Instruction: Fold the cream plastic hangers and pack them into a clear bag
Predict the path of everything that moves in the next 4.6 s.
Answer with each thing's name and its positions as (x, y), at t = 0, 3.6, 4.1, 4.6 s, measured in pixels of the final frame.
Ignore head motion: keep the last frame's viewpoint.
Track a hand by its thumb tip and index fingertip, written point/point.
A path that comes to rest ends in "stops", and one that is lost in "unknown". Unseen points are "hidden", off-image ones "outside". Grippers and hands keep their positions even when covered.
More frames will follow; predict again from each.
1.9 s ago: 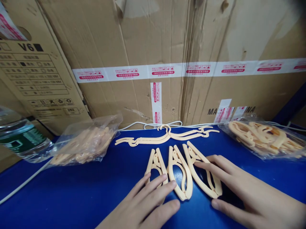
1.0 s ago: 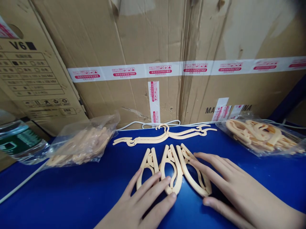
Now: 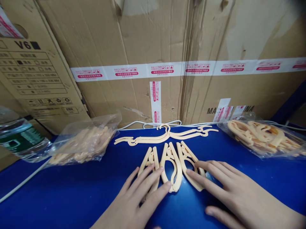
cream folding plastic hanger: (167, 134) (167, 134) (168, 135) (184, 118)
right hand: (205, 205)/(186, 171) (214, 143)/(204, 135) (195, 135)/(192, 138) (213, 133)/(215, 134)

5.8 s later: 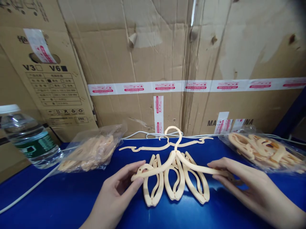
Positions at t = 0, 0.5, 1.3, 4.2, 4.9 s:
cream folding plastic hanger: (175, 155) (175, 158) (175, 157) (215, 171) (210, 170)
right hand: (217, 178)/(210, 169) (240, 177)/(213, 163) (216, 174)/(209, 162) (226, 198)/(208, 161) (215, 222)/(195, 189)

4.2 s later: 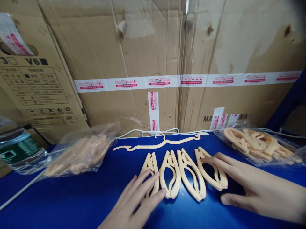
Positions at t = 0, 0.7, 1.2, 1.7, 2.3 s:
right hand: (223, 194)/(204, 158) (212, 219)/(191, 187) outside/(189, 186) outside/(188, 186) outside/(183, 189)

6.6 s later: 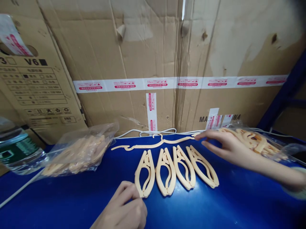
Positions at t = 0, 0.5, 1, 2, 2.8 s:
cream folding plastic hanger: (162, 141) (163, 142) (175, 129) (167, 154) (165, 154)
right hand: (203, 143)/(195, 141) (192, 140)/(189, 143) (213, 147)/(216, 148) (215, 175)/(206, 166) (221, 177)/(205, 162)

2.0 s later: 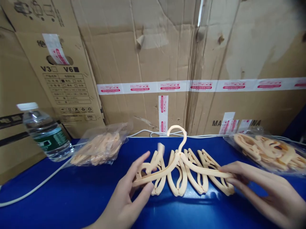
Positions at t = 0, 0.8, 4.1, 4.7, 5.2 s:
cream folding plastic hanger: (179, 155) (177, 155) (215, 179) (239, 171) (238, 170)
left hand: (150, 179)/(147, 154) (152, 175)/(156, 165) unknown
right hand: (231, 182)/(220, 171) (238, 184)/(220, 166) (236, 194)/(216, 171) (243, 176)/(230, 166) (242, 210)/(220, 167)

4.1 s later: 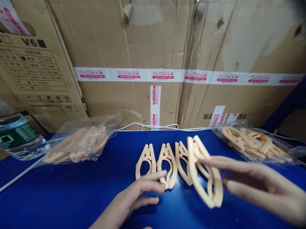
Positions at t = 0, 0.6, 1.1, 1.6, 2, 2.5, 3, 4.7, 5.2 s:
cream folding plastic hanger: (146, 165) (146, 165) (146, 163) (142, 161) (135, 144) (133, 143) stops
cream folding plastic hanger: (167, 165) (167, 165) (167, 164) (161, 159) (150, 142) stops
cream folding plastic hanger: (185, 163) (185, 163) (185, 163) (179, 157) (165, 142) stops
cream folding plastic hanger: (203, 163) (203, 163) (206, 163) (198, 158) (180, 142) (177, 140) stops
cream folding plastic hanger: (205, 172) (225, 162) (225, 162) (217, 156) (196, 141) (192, 139) stops
empty clear plastic bag: (84, 137) (84, 137) (84, 137) (84, 137) (84, 137) (84, 137) (84, 137) (176, 194) (170, 196)
right hand: (224, 186)/(205, 163) (230, 167)/(218, 157) (227, 199)/(210, 160) (202, 207)/(184, 165) (177, 173)/(168, 146) (175, 164)/(166, 142) (186, 194)/(171, 178) (195, 154)/(190, 147) (189, 162)/(187, 149)

